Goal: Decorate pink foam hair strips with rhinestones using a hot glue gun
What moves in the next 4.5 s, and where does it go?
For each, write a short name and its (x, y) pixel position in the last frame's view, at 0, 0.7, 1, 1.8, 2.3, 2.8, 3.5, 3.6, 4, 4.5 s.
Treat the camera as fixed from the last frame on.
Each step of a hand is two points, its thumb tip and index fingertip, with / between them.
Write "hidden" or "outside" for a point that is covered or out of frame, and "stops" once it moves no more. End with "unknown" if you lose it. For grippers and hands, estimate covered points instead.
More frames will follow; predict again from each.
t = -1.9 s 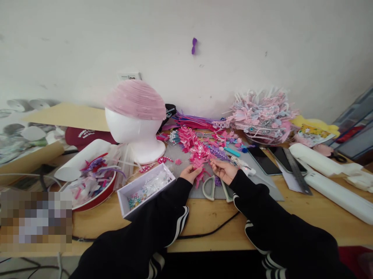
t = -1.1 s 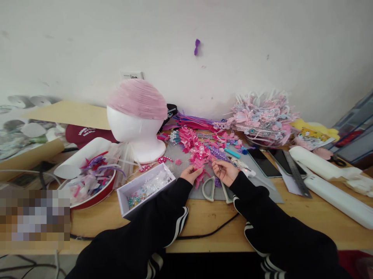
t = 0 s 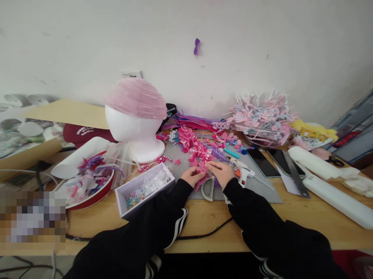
white hot glue gun: (243, 170) (243, 170) (243, 170) (243, 170) (243, 170) (243, 170) (239, 165) (240, 157) (242, 160) (226, 169)
left hand: (207, 173)/(202, 173) (205, 172)/(201, 172) (207, 173)/(202, 173) (209, 173)/(203, 174) (209, 174)/(202, 174) (203, 167)/(199, 168) (202, 170)/(195, 165) stops
right hand: (206, 166)/(205, 164) (208, 163)/(211, 165) (205, 165)/(208, 166) (205, 165)/(207, 168) (205, 165)/(207, 167) (214, 160)/(215, 167) (233, 171)/(240, 177) (236, 166)/(241, 172) (235, 168)/(233, 168) (221, 177)/(221, 183)

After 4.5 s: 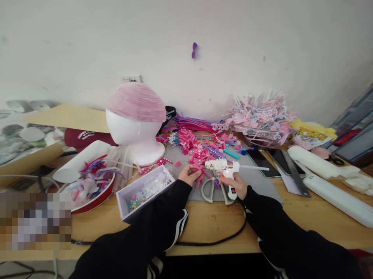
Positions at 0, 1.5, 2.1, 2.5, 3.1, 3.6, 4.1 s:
white hot glue gun: (225, 170) (242, 166) stops
right hand: (221, 178)/(221, 185) (234, 168)/(241, 180) (220, 164)/(223, 162) (208, 167)/(206, 168) (210, 167)/(210, 166) stops

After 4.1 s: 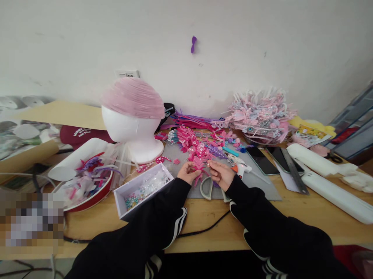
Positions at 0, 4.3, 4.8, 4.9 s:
right hand: (210, 164)/(208, 162) (141, 210)/(141, 212) (132, 199)/(134, 200) (130, 192)/(132, 193)

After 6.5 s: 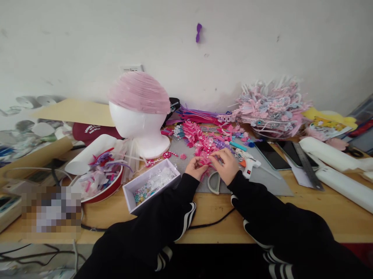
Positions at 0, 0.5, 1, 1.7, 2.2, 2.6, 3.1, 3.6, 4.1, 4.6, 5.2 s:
left hand: (210, 166)/(203, 160) (210, 166)/(203, 160) (211, 166)/(204, 160) (210, 166)/(203, 160) (209, 165)/(204, 161) (207, 162)/(201, 160) (210, 165)/(203, 162) (205, 160)/(199, 159) stops
right hand: (212, 157)/(211, 157) (211, 158)/(212, 158) (211, 158)/(211, 159) (212, 159)/(208, 159) (212, 159)/(209, 159) (212, 157)/(213, 160) (207, 160)/(207, 163) stops

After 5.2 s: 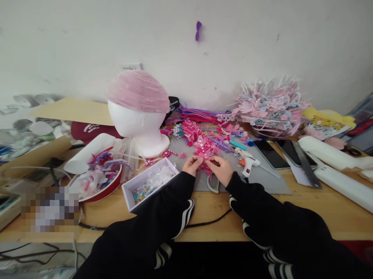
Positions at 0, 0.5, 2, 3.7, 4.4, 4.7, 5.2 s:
pink foam hair strip: (204, 153) (204, 154) (201, 155) (198, 148) (201, 153) stops
left hand: (204, 158)/(200, 160) (201, 159)/(201, 160) (200, 158)/(197, 159) (205, 157)/(206, 162) (206, 159)/(206, 164) stops
right hand: (205, 161)/(206, 165) (208, 157)/(210, 161) (202, 165)/(204, 168) (172, 166)/(172, 167) (148, 201)/(144, 195) (148, 202)/(144, 193) (149, 189)/(145, 192)

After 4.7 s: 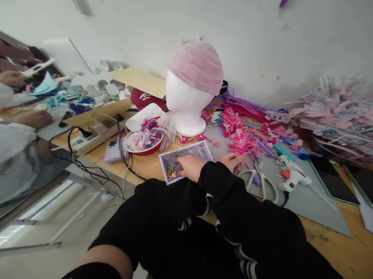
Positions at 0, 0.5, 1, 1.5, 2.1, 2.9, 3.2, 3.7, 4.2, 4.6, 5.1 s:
right hand: (179, 173)/(176, 165) (182, 163)/(178, 165) (179, 170)/(176, 167) (177, 168)/(170, 165) (179, 166)/(176, 168) stops

